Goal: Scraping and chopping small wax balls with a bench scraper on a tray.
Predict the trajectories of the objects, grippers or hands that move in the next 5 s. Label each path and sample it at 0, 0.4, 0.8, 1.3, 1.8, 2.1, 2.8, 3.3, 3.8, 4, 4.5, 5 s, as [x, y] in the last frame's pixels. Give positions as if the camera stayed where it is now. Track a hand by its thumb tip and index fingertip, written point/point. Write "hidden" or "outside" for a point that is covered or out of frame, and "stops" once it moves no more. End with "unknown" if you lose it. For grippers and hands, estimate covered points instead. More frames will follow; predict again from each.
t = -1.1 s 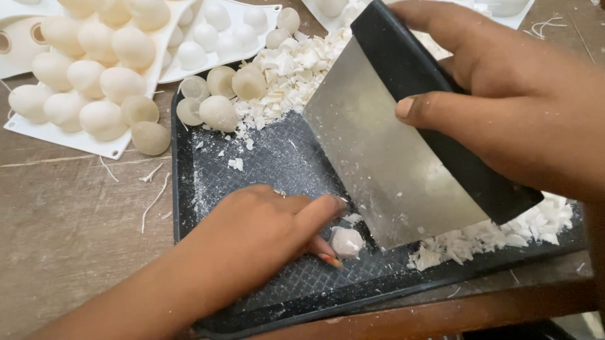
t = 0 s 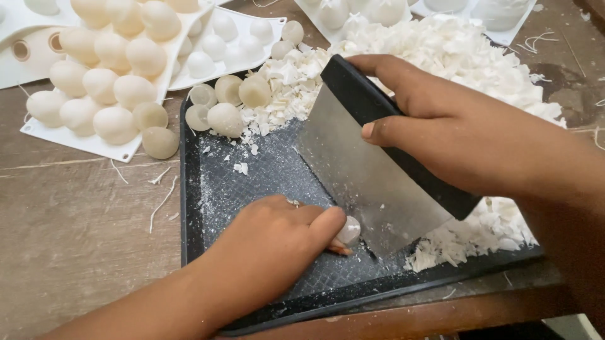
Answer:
steel bench scraper with black handle: [386, 159] [369, 162] [371, 164] [418, 101] [385, 140] [377, 154] [362, 154] [357, 161] [380, 156] [457, 79] [433, 69] [382, 132]
small translucent white wax ball: [348, 230] [347, 231] [351, 233] [338, 241] [337, 239] [338, 239] [338, 235] [337, 236] [344, 237] [339, 239] [335, 229] [332, 217]
left hand: [328, 246]/[321, 236] [326, 245]/[322, 234] [331, 244]/[324, 231] [338, 260]/[305, 230] [337, 260]/[307, 238] [340, 265]/[308, 240] [337, 251]/[314, 235] [334, 249]/[314, 237] [334, 251]/[318, 238] [325, 249]/[313, 235] [341, 253]/[313, 230] [322, 232]/[309, 217]
right hand: [359, 128]/[344, 64] [353, 137]/[328, 74] [360, 137]/[348, 68] [436, 78]/outside [390, 119]/[384, 20] [377, 139]/[372, 45] [361, 129]/[343, 42] [348, 136]/[321, 63] [379, 127]/[372, 52] [468, 55]/outside [460, 29]/[463, 4] [395, 119]/[393, 14]

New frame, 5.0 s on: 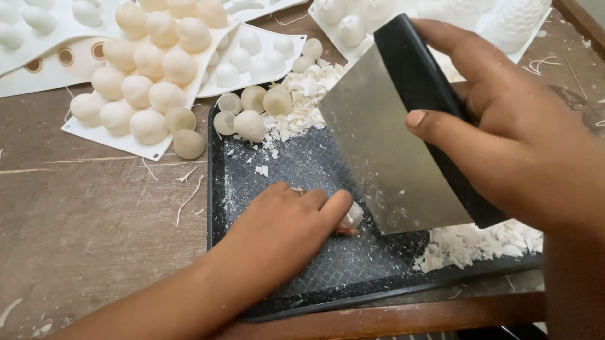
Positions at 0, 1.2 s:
steel bench scraper with black handle: [405, 134] [380, 153]
right hand: [418, 122]/[419, 30] [383, 131]/[381, 53]

